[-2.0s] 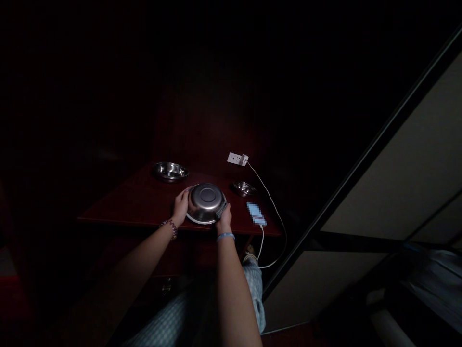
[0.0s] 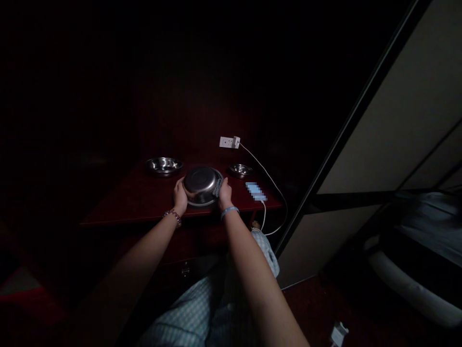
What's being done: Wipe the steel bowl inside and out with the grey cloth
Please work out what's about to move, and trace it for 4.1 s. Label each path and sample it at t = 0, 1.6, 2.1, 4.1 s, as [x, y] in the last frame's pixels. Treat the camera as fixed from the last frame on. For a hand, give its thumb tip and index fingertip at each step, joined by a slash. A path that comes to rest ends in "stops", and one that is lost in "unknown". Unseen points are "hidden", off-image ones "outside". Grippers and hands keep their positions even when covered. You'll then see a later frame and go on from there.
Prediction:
steel bowl: [202, 186] [210, 180] [200, 171] [201, 179]
grey cloth: [218, 188] [227, 184] [216, 171] [219, 169]
left hand: [181, 181]/[186, 177] [194, 168]/[196, 168] [185, 165]/[187, 164] [191, 165]/[194, 169]
right hand: [225, 178]/[217, 183] [227, 174]/[222, 176] [215, 162]/[208, 163] [227, 161]/[217, 165]

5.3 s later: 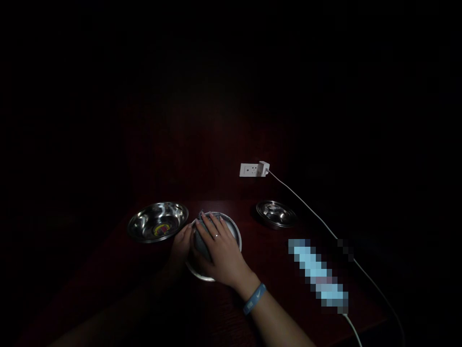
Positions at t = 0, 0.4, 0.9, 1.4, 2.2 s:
grey cloth: [204, 241] [227, 233] [206, 235] [205, 239] [242, 225]
right hand: [195, 253]/[194, 222] [222, 223]/[220, 212] [198, 246]/[197, 219] [196, 248]/[191, 225] [249, 212]/[239, 213]

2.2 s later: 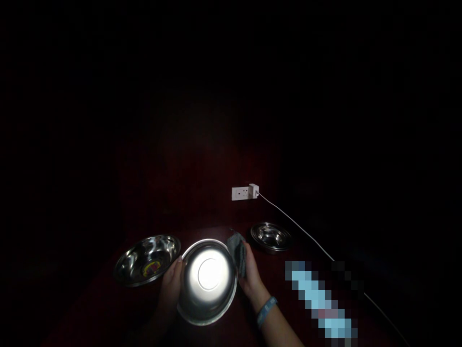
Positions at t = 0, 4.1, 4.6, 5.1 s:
steel bowl: [206, 281] [215, 262] [215, 258] [217, 257]
grey cloth: [237, 254] [242, 265] [240, 267] [242, 264]
left hand: [186, 257]/[189, 260] [199, 267]/[189, 253] unknown
right hand: [242, 239]/[233, 240] [243, 242]/[233, 249] [246, 242]/[232, 250] [246, 239]/[238, 253]

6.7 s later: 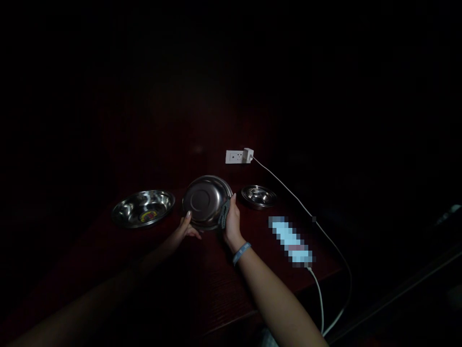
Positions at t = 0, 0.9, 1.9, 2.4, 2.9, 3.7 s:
steel bowl: [206, 202] [206, 207] [200, 210] [204, 216] [206, 220] [206, 220]
grey cloth: [224, 213] [214, 219] [201, 220] [224, 201] [235, 206] [205, 226]
left hand: [191, 210]/[201, 220] [182, 205]/[197, 209] [184, 208]/[193, 205] [187, 211]/[194, 207] [190, 211]/[196, 210] [192, 211]/[199, 209]
right hand: [234, 194]/[220, 196] [206, 212]/[214, 220] [205, 209]/[204, 221] [238, 192]/[228, 203] [246, 193]/[228, 192] [217, 200]/[210, 203]

